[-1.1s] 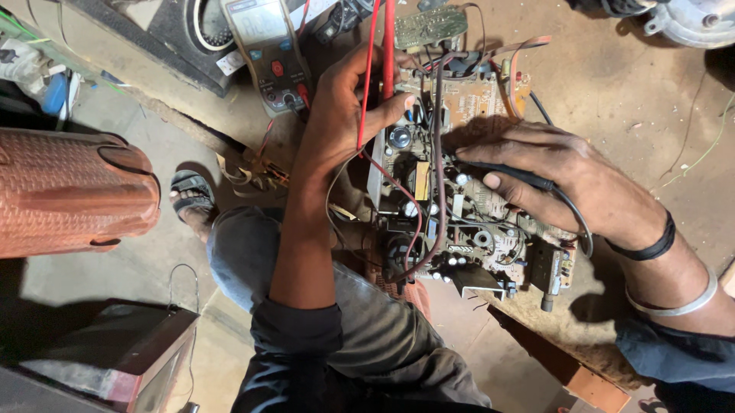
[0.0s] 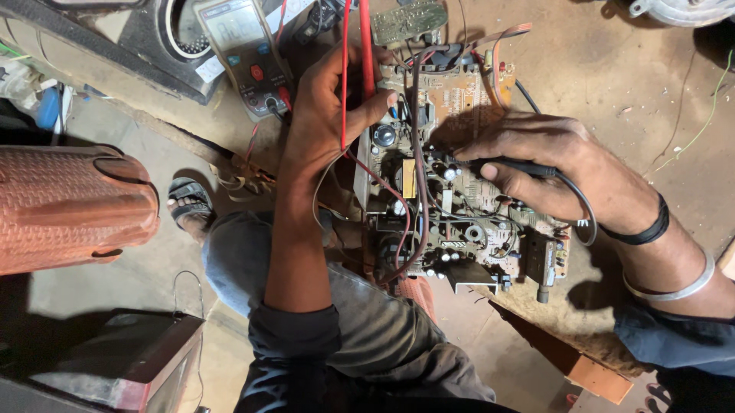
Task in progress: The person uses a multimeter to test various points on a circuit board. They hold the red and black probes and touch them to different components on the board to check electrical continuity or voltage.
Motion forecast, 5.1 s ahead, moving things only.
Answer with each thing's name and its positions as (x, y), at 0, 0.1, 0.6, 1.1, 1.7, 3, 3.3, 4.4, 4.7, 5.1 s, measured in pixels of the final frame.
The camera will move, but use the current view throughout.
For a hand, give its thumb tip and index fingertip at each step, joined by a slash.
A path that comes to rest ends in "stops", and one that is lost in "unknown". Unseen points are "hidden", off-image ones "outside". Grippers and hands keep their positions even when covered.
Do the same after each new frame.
black multimeter probe: (517, 166) (516, 167) (516, 168) (510, 168) (517, 153) (527, 155) (547, 133) (539, 135) (531, 140) (530, 140)
left hand: (396, 99)/(382, 67) (395, 99)/(381, 68) (395, 100)/(381, 69) (396, 100)/(380, 64) (395, 101)/(382, 67) (398, 100)/(382, 67) (398, 98)/(383, 71) (395, 101)/(370, 82) stops
right hand: (484, 170)/(467, 156) (485, 168)/(467, 155) (484, 172)/(469, 160) (482, 169)/(459, 150) (487, 160)/(479, 139) (486, 161)/(489, 145) (511, 127)/(503, 113) (498, 161)/(490, 145) (492, 165)/(483, 144) (492, 167)/(482, 146)

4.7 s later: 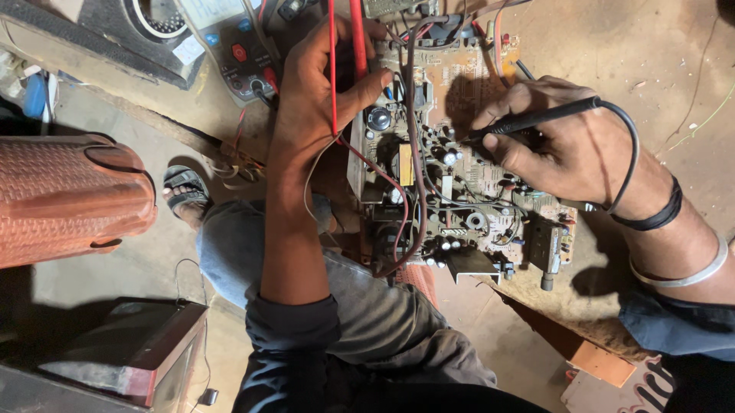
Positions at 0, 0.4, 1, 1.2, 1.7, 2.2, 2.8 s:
black multimeter probe: (535, 118) (534, 117) (547, 118) (526, 138) (560, 109) hidden hidden
left hand: (391, 81)/(362, 61) (390, 79)/(362, 59) (389, 80)/(373, 44) (390, 81)/(374, 42) (392, 80)/(374, 41) (394, 74)/(375, 33) (399, 76)/(380, 33)
right hand: (494, 146)/(484, 124) (494, 148)/(483, 126) (491, 145)/(485, 126) (480, 164)/(473, 143) (510, 129)/(505, 104) (656, 43)/(665, 39) (662, 34)/(682, 26)

